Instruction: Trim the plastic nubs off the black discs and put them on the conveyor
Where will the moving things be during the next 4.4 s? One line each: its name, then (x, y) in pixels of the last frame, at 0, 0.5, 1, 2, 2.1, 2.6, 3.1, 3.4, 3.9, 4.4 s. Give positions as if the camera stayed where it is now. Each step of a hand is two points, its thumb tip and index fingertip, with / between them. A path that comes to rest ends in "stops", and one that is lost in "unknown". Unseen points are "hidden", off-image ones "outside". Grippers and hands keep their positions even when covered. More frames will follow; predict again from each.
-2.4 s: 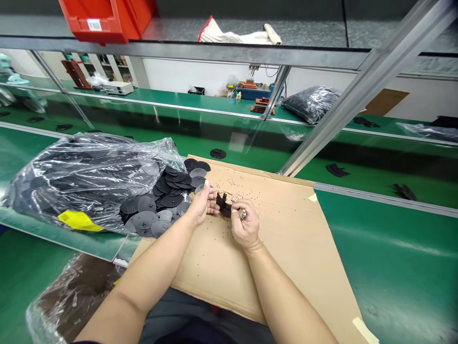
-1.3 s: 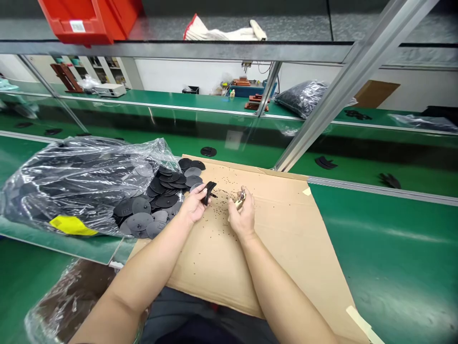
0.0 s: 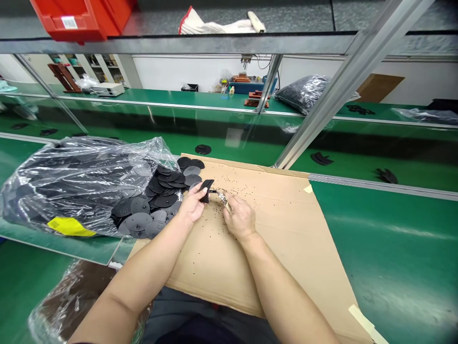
small metal cutters with taped handles: (224, 200) (232, 198) (233, 198) (215, 207) (214, 207) (214, 207) (224, 204) (227, 193) (219, 191) (211, 190)
bunch of black plastic discs: (206, 190) (208, 185) (208, 189) (205, 198) (205, 198) (206, 199) (203, 193) (192, 178) (192, 178) (191, 182)
left hand: (207, 189)/(204, 182) (208, 191)/(201, 181) (206, 185)/(202, 184) (209, 189)/(211, 188) (209, 189)/(211, 188) (210, 190)/(210, 189) (206, 186)/(207, 187) (192, 177)/(190, 178) (194, 180)/(190, 177) (194, 181)/(195, 184)
right hand: (227, 206)/(221, 193) (228, 201)/(227, 191) (228, 200)/(227, 192) (215, 212)/(212, 199) (216, 212)/(212, 199) (220, 214)/(213, 202) (219, 208)/(215, 198) (221, 197)/(222, 188) (199, 191)/(199, 188) (207, 194)/(209, 193)

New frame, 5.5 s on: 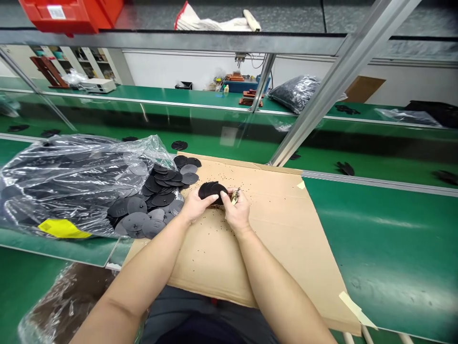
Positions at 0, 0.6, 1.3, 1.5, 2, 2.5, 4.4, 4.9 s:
small metal cutters with taped handles: (235, 196) (231, 198) (230, 202) (226, 204) (223, 206) (223, 207) (242, 203) (250, 194)
bunch of black plastic discs: (213, 192) (212, 195) (209, 193) (211, 196) (210, 196) (211, 197) (203, 143) (204, 147)
left hand: (218, 196)/(216, 186) (217, 198)/(215, 190) (212, 190)/(209, 183) (213, 190)/(214, 186) (212, 188)/(217, 191) (211, 187)/(217, 200) (212, 145)/(211, 139) (272, 150)/(267, 144)
right hand: (223, 192)/(225, 193) (217, 198)/(223, 201) (218, 198)/(217, 194) (217, 201)/(215, 199) (216, 202)/(212, 199) (219, 201)/(213, 197) (241, 188)/(239, 187) (245, 187)/(243, 190)

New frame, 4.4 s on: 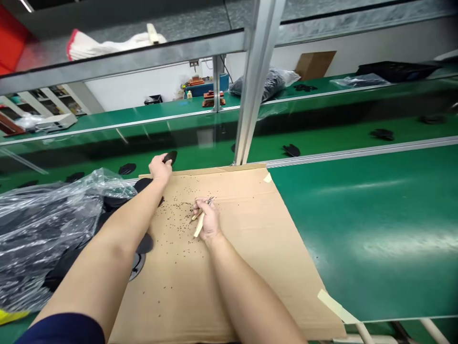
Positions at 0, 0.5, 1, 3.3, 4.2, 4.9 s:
small metal cutters with taped handles: (202, 218) (210, 205) (214, 202) (184, 220) stops
bunch of black plastic discs: (233, 148) (233, 148) (234, 138) outside (97, 238) (97, 240)
left hand: (169, 161)/(168, 155) (233, 150)/(229, 144) (238, 149)/(233, 141) (159, 220)/(169, 211) (160, 210)/(160, 213) (161, 211)/(161, 214)
right hand: (197, 202)/(198, 200) (204, 199)/(203, 202) (204, 198)/(204, 203) (166, 218)/(182, 211) (183, 223)/(179, 216) (184, 222)/(180, 217)

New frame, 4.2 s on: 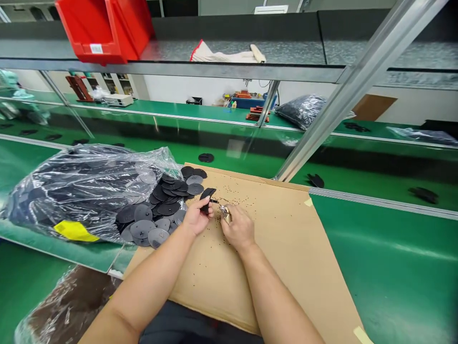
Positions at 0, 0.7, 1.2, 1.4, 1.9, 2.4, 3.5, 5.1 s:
small metal cutters with taped handles: (225, 213) (227, 213) (226, 211) (225, 211) (229, 212) (224, 214) (219, 218) (183, 211)
bunch of black plastic discs: (207, 199) (208, 200) (208, 199) (208, 198) (209, 195) (208, 202) (211, 208) hidden
right hand: (226, 216)/(223, 209) (228, 215)/(223, 210) (229, 216)/(223, 210) (226, 216)/(220, 213) (218, 217)/(219, 211) (222, 219)/(218, 210) (221, 223)/(217, 211) (183, 215)/(180, 212)

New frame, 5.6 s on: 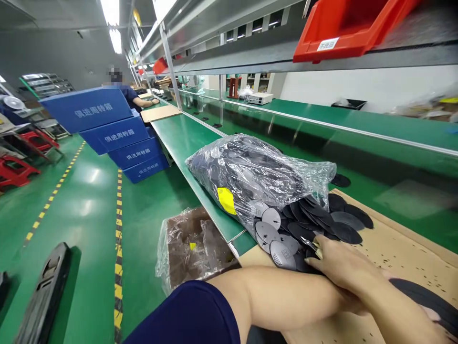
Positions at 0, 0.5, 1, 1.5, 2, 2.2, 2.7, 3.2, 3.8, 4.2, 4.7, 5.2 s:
small metal cutters with taped handles: (312, 247) outside outside outside outside outside outside outside outside outside outside outside
bunch of black plastic discs: hidden (438, 301) (375, 281) (326, 247) (340, 257) (361, 277) (365, 286) (363, 278) (360, 280) (363, 228) (369, 198) (369, 198)
right hand: (309, 254)/(314, 249) outside outside (439, 335)/outside outside outside outside outside outside outside outside outside

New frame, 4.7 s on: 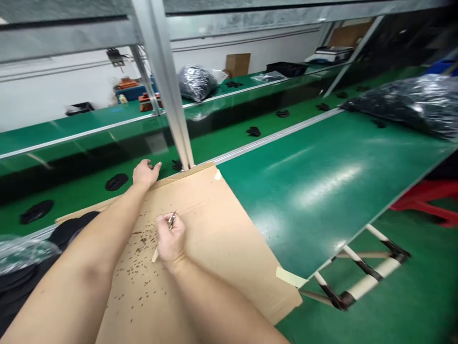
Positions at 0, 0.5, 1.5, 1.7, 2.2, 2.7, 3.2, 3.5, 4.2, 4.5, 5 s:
small metal cutters with taped handles: (170, 223) (164, 223) (121, 263) (119, 266) (124, 264) (127, 256) (126, 258) (124, 261) (119, 274) (121, 274) (123, 273)
bunch of black plastic discs: (177, 165) (162, 158) (82, 276) (79, 277) (80, 278) (81, 277) (82, 269) (83, 272) (87, 281) (90, 283) (96, 279)
left hand: (162, 164)/(152, 161) (163, 165)/(156, 161) (85, 266)/(84, 254) (82, 268)/(80, 254) (83, 270)/(84, 256) (83, 268)/(80, 265) (74, 267)/(80, 253) (73, 265)/(82, 256) (86, 267)/(95, 259) (89, 269)/(96, 262) (95, 265)/(103, 256)
right hand: (159, 216)/(160, 223) (146, 224)/(162, 213) (114, 273)/(113, 252) (113, 275)/(113, 257) (124, 268)/(116, 255) (128, 263)/(118, 252) (123, 266)/(117, 253) (122, 270)/(115, 259) (120, 280)/(113, 266) (125, 278)/(115, 268) (135, 273)/(123, 273)

